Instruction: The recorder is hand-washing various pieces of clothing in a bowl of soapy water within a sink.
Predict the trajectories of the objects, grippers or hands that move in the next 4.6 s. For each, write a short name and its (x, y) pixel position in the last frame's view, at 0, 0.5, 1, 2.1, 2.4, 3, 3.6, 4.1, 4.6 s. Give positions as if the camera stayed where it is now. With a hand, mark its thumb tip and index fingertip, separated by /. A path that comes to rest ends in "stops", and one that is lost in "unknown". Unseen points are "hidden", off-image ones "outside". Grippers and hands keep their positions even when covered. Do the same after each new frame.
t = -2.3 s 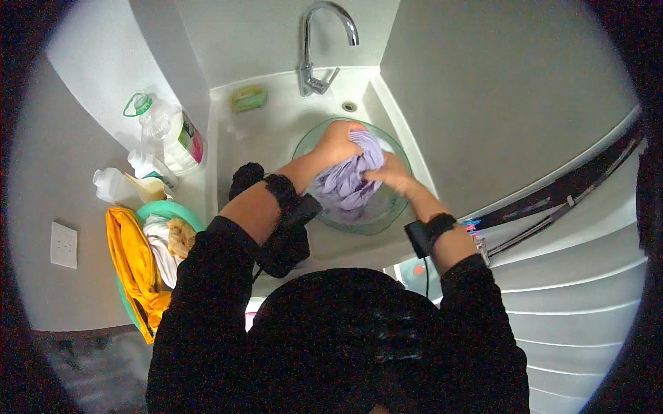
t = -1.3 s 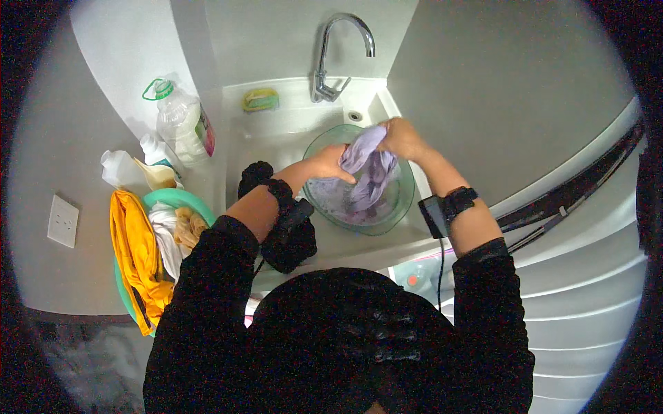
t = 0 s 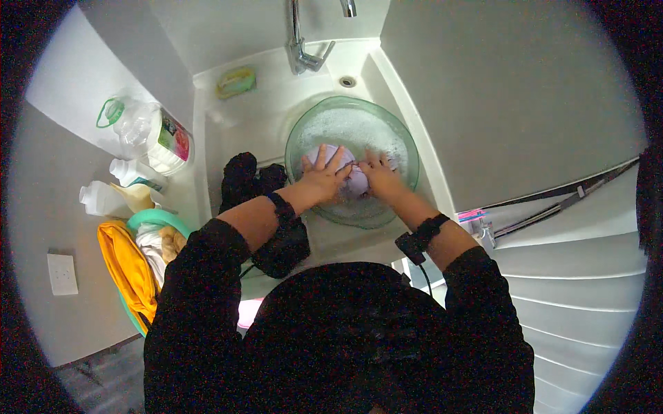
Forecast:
lavender garment: (342, 169) (348, 182) (359, 172) (377, 144) (389, 163) (362, 145) (360, 144) (364, 146) (366, 157)
left hand: (335, 200)/(353, 167) (324, 180)/(342, 167) (361, 175)/(366, 133) (376, 119)/(413, 102) (385, 169)/(410, 154) (340, 149)/(339, 128) (335, 161)/(341, 134) (345, 155)/(369, 128) (347, 177)/(341, 159)
right hand: (366, 178)/(360, 164) (364, 180)/(361, 163) (374, 157)/(381, 148) (386, 133)/(354, 147) (384, 137)/(362, 132) (394, 129)/(372, 122) (391, 113)/(370, 113) (378, 130)/(362, 123) (377, 135)/(370, 132)

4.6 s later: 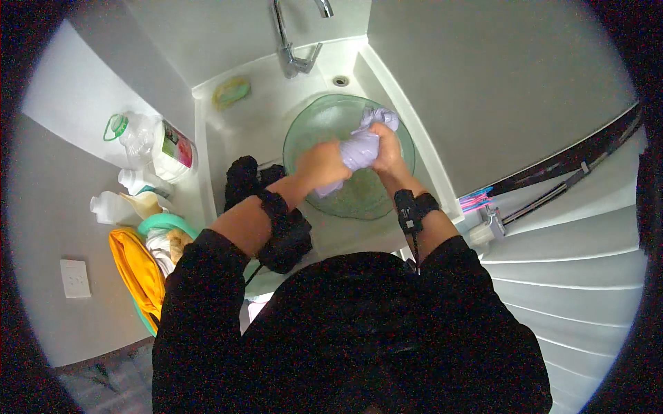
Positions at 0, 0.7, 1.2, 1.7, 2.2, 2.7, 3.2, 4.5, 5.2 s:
lavender garment: (359, 150) (360, 153) (339, 153) (348, 163) (338, 170) (189, 183) (179, 267) (177, 260) (177, 260)
black printed T-shirt: (285, 243) (285, 243) (285, 243) (285, 243) (285, 243) (285, 243) (285, 243) (295, 209) (370, 159)
left hand: (343, 171)/(336, 154) (353, 181)/(357, 169) (361, 114)/(359, 120) (371, 146)/(357, 143) (361, 151)/(345, 144) (210, 133)/(196, 139) (174, 233)/(155, 229) (272, 175)/(269, 150) (344, 161)/(354, 132)
right hand: (369, 128)/(362, 126) (370, 126)/(364, 123) (353, 99)/(337, 109) (383, 98)/(377, 104) (359, 93)/(353, 107) (313, 155)/(312, 144) (299, 160)/(297, 151) (357, 183)/(354, 177) (368, 166)/(370, 156)

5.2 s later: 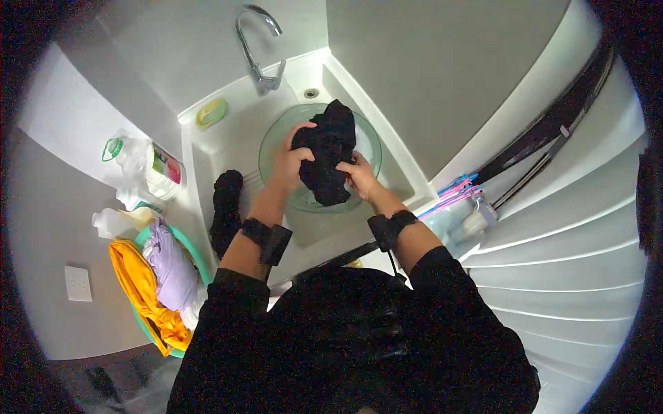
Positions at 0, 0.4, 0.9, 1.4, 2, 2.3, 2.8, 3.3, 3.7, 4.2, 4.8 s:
black printed T-shirt: (327, 151) (325, 156) (315, 159) (315, 159) (301, 141) (281, 127) (306, 156) (310, 155) (317, 156) (310, 164) (311, 158)
left hand: (310, 159)/(316, 132) (284, 161)/(285, 140) (322, 195)/(312, 155) (314, 184)/(315, 160) (286, 129)/(285, 123) (254, 113)/(255, 107) (313, 191)/(309, 155) (313, 191)/(317, 153) (311, 194)/(318, 164) (313, 161)/(305, 151) (311, 128)/(305, 132)
right hand: (338, 164)/(341, 155) (357, 157)/(364, 142) (333, 183)/(327, 137) (333, 177)/(332, 152) (345, 105)/(341, 109) (346, 96)/(353, 98) (338, 172)/(340, 150) (336, 184)/(330, 146) (344, 187)/(336, 160) (340, 175)/(332, 154) (354, 175)/(363, 147)

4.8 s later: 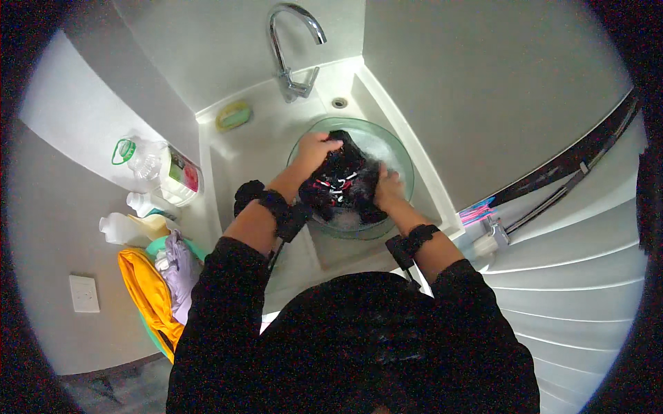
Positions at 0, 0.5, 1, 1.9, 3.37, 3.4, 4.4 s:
left hand: (340, 145)/(332, 147) (295, 126)/(295, 124) (327, 197)/(336, 163) (322, 192)/(329, 174) (349, 161)/(349, 158) (348, 160)/(348, 156) (344, 161)/(344, 155)
right hand: (377, 193)/(388, 165) (389, 150)/(391, 147) (370, 179)/(361, 163) (357, 201)/(365, 194) (357, 183)/(364, 176) (359, 182)/(365, 175) (366, 178)/(369, 170)

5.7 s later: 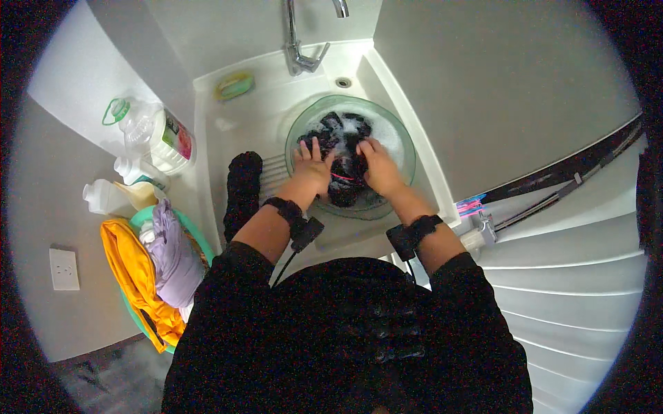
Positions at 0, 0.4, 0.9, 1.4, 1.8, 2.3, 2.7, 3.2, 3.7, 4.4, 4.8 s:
black printed T-shirt: (345, 164) (344, 163) (336, 171) (340, 172) (342, 153) (351, 146) (350, 143) (364, 129) (347, 161) (344, 167) (347, 171)
left hand: (323, 195)/(333, 150) (322, 189)/(340, 155) (321, 151)/(316, 138) (340, 149)/(328, 143) (353, 78)/(349, 85) (344, 74)/(344, 79) (355, 80)/(351, 74) (306, 81)/(300, 65) (316, 151)/(324, 147) (322, 170)/(342, 156) (324, 172)/(324, 171)
right hand: (366, 171)/(360, 148) (354, 190)/(357, 158) (363, 190)/(365, 184) (353, 174)/(361, 157) (359, 158)/(363, 151) (385, 142)/(395, 132) (369, 134)/(369, 128) (419, 99)/(407, 103) (376, 173)/(364, 153) (358, 190)/(357, 166) (360, 195)/(359, 191)

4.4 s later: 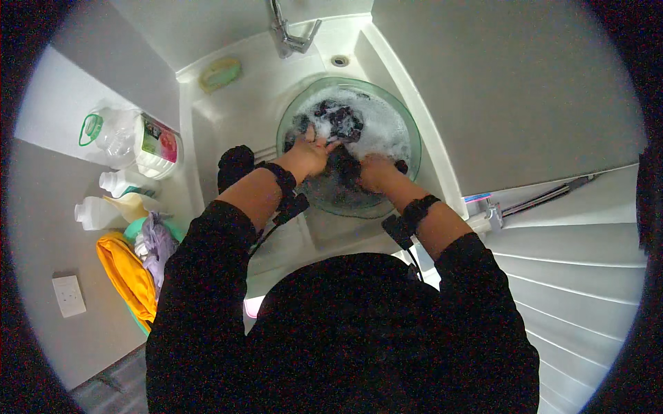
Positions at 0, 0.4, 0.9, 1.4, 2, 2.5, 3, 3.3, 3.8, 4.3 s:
black printed T-shirt: (341, 155) (346, 158) (357, 163) (344, 160) (348, 166) (345, 159) (342, 149) (343, 124) (351, 147) (349, 152)
left hand: (317, 159)/(338, 142) (319, 162)/(320, 160) (366, 136)/(362, 122) (316, 188)/(319, 171) (351, 146)/(353, 125) (357, 108)/(349, 107) (352, 46)/(342, 58) (294, 34)/(279, 48) (288, 96)/(292, 86) (318, 163)/(334, 138)
right hand: (357, 180)/(355, 152) (360, 182)/(359, 178) (379, 143)/(385, 127) (355, 138)/(374, 123) (366, 142)/(370, 138) (359, 134)/(360, 118) (351, 124)/(358, 115) (399, 98)/(393, 95) (411, 106)/(396, 93) (378, 161)/(365, 131)

